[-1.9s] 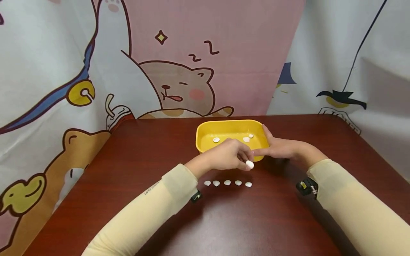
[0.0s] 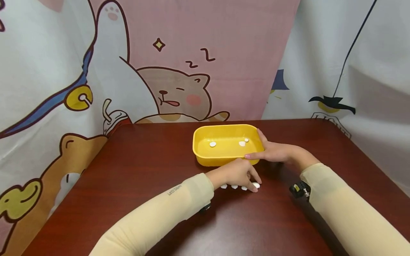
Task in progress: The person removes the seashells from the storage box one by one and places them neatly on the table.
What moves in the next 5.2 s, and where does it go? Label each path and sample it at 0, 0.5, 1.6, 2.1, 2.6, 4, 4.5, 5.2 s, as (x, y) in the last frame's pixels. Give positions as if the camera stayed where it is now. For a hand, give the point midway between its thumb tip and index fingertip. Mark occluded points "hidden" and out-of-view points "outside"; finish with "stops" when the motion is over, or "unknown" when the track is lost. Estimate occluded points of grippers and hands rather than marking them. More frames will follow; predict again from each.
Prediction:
large white seashell: (213, 144) (213, 144) (213, 144) (221, 142) (224, 139) (207, 157) (197, 186) (196, 185)
left hand: (265, 188) (268, 179) (218, 145) (226, 144) (228, 143) (211, 161) (201, 189) (201, 187)

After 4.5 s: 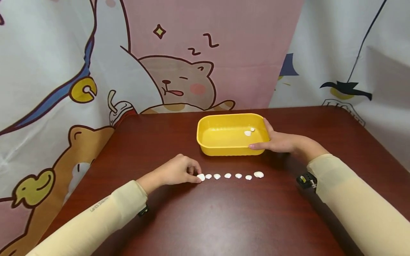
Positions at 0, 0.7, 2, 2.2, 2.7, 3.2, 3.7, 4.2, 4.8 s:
left hand: (205, 180) (204, 179) (249, 132) (250, 134) (252, 133) (253, 134) stops

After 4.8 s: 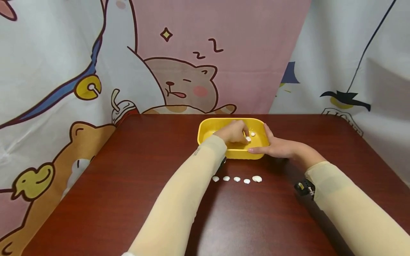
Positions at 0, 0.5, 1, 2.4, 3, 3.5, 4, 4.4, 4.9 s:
large white seashell: (248, 139) (254, 131) hidden (252, 151) (253, 152) (251, 148) (251, 153) (253, 165) (260, 178)
left hand: (253, 141) (258, 134) (266, 145) (258, 155) (261, 154) (260, 154) (259, 161) (262, 171) (268, 185)

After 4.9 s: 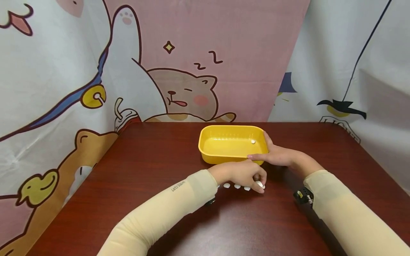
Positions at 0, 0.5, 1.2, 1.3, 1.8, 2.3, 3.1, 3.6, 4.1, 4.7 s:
large white seashell: (259, 183) (262, 183) (258, 185) (258, 185) (256, 185) (256, 182) (270, 182) (265, 182) stops
left hand: (267, 190) (270, 190) (265, 192) (264, 192) (263, 192) (264, 189) (277, 189) (274, 183) stops

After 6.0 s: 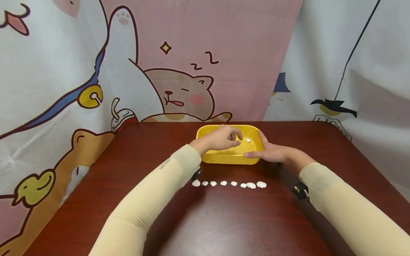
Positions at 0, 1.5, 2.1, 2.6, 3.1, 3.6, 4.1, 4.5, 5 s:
small white seashell: (248, 140) (249, 140) hidden hidden hidden hidden hidden (225, 146) (209, 173)
left hand: (246, 144) (255, 142) (249, 144) (251, 142) (248, 143) (249, 139) (242, 139) (232, 148) (219, 157)

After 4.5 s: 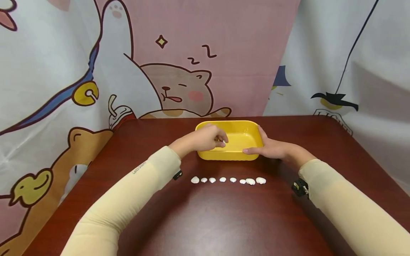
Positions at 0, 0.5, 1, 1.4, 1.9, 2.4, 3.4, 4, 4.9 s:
small white seashell: (224, 142) (208, 171) (209, 180) (209, 180) (209, 180) (209, 181) hidden (210, 181) hidden
left hand: (231, 145) (217, 154) (214, 176) (208, 186) (208, 182) (214, 183) stops

